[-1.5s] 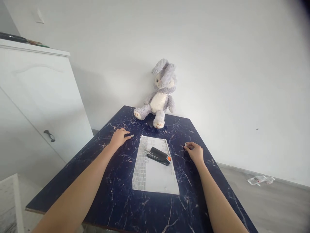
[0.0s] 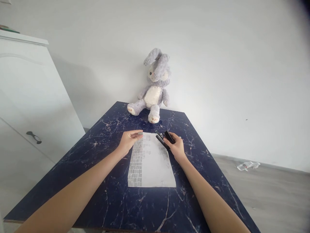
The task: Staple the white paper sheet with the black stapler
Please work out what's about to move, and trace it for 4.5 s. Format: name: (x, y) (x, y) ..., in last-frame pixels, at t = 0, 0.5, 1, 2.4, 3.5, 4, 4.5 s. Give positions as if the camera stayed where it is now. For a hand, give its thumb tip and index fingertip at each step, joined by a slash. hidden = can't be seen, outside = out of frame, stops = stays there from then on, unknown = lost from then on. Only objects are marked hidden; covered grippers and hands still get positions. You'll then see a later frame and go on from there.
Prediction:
black stapler: (166, 140) (163, 142) (156, 147) (157, 151) (171, 145) (173, 149) (172, 150)
strip of staples: (137, 135) (138, 134) (146, 142) hidden hidden hidden hidden
left hand: (143, 135)/(143, 131) (145, 136)/(145, 131) (149, 142)/(150, 142) (151, 154)/(152, 147) (148, 154)/(159, 149) (141, 155)/(162, 159) (141, 156)/(163, 162)
right hand: (165, 138)/(166, 134) (161, 143)/(162, 135) (157, 149)/(155, 141) (156, 155)/(154, 146) (167, 150)/(165, 143) (168, 155)/(166, 147) (168, 156)/(165, 149)

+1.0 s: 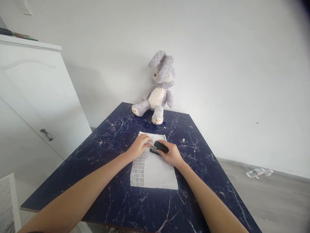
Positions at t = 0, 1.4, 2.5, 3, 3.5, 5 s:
black stapler: (159, 148) (160, 153) (175, 147) (176, 151) (175, 153) (174, 155)
white paper sheet: (154, 162) (154, 162) (151, 159) (148, 160) stops
left hand: (152, 143)/(152, 143) (153, 155)/(155, 148) (151, 156)/(161, 151) (144, 156)/(164, 161) (144, 157)/(165, 163) (146, 159)/(166, 163)
right hand: (159, 150)/(158, 142) (159, 156)/(156, 148) (169, 152)/(168, 145) (170, 157)/(168, 149) (170, 158)/(168, 151) (169, 160)/(167, 155)

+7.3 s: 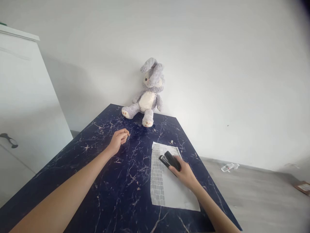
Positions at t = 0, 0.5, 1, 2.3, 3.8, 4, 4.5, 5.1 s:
black stapler: (170, 162) (167, 164) (123, 156) (147, 156) (151, 152) (152, 151) (156, 149) (154, 145)
white paper sheet: (171, 177) (168, 177) (122, 175) (147, 168) stops
left hand: (127, 134)/(128, 136) (119, 131)/(117, 134) (106, 128)/(104, 130) (138, 143)/(139, 145) (136, 143)/(140, 143) (134, 137)/(136, 139) (135, 135)/(138, 139) (139, 137)/(141, 138)
right hand: (174, 162)/(172, 158) (160, 146)/(162, 140) (121, 139)/(121, 133) (148, 144)/(146, 146) (159, 145)/(155, 147) (160, 145)/(156, 147) (165, 143)/(160, 145) (159, 149)/(156, 145)

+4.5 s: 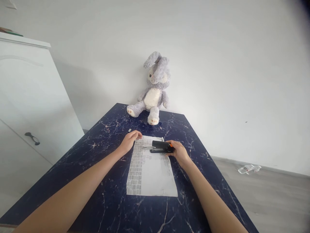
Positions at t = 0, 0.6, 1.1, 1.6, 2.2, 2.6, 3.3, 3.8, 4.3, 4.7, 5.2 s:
black stapler: (162, 147) (159, 142) (158, 143) (154, 151) (156, 152) (156, 152) (156, 152) (153, 150) stops
strip of staples: hidden hidden hidden hidden (163, 141) (180, 142) stops
strip of staples: (130, 130) (130, 130) (130, 130) (130, 130) (130, 130) (131, 130) (132, 131) (136, 139) (139, 145) stops
left hand: (139, 133)/(142, 136) (143, 134)/(145, 136) (140, 133)/(141, 132) (148, 145)/(149, 144) (143, 141)/(144, 140) (130, 135)/(132, 133) (131, 132)/(136, 129) (142, 140)/(144, 134) (143, 148)/(148, 144) (144, 149)/(148, 145) (144, 149)/(147, 148)
right hand: (171, 140)/(166, 143) (163, 147)/(161, 143) (161, 147)/(160, 143) (157, 155)/(160, 151) (167, 144)/(165, 142) (182, 143)/(182, 143) (177, 139)/(174, 138) (154, 154)/(152, 148) stops

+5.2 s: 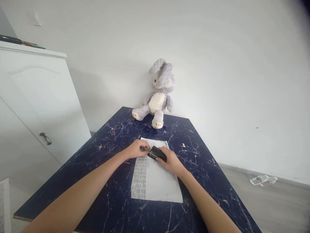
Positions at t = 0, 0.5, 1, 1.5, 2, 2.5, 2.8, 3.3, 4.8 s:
black stapler: (157, 155) (166, 154) (164, 155) (181, 151) (184, 159) (183, 160) (181, 163) (174, 163) (174, 146)
white paper sheet: (156, 170) (156, 170) (156, 170) (156, 166) (153, 165) stops
left hand: (148, 152)/(151, 152) (149, 153)/(152, 151) (156, 155)/(156, 151) (152, 155)/(156, 151) (147, 155)/(158, 157) (159, 171)/(169, 167) (164, 181)/(174, 173) unknown
right hand: (159, 158)/(157, 152) (165, 156)/(164, 152) (163, 156)/(163, 152) (177, 154)/(177, 151) (181, 162)/(180, 158) (181, 166)/(179, 161) (177, 156)/(175, 157) (170, 151)/(172, 157) (173, 148)/(178, 150)

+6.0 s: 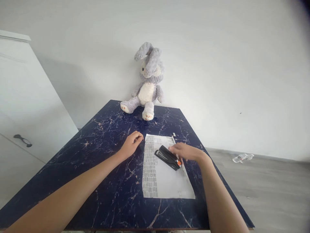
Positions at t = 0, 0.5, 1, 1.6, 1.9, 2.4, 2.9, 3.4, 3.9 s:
black stapler: (168, 157) (168, 157) (128, 148) (126, 149) (145, 150) (145, 149) (146, 148) (145, 147) (145, 140)
white paper sheet: (166, 168) (166, 167) (124, 160) (119, 159) (140, 159) stops
left hand: (142, 137)/(143, 141) (122, 128)/(118, 131) (100, 123)/(97, 126) (104, 124)/(102, 127) (125, 127)/(123, 131) (136, 131)/(138, 135) (132, 128)/(137, 132) (130, 126)/(135, 132) (135, 130)/(139, 133)
right hand: (168, 150)/(173, 156) (160, 140)/(163, 133) (124, 132)/(127, 127) (126, 140)/(119, 135) (143, 141)/(137, 135) (149, 156)/(148, 151) (153, 145)/(149, 148) (147, 154)/(146, 147) (154, 144)/(143, 138)

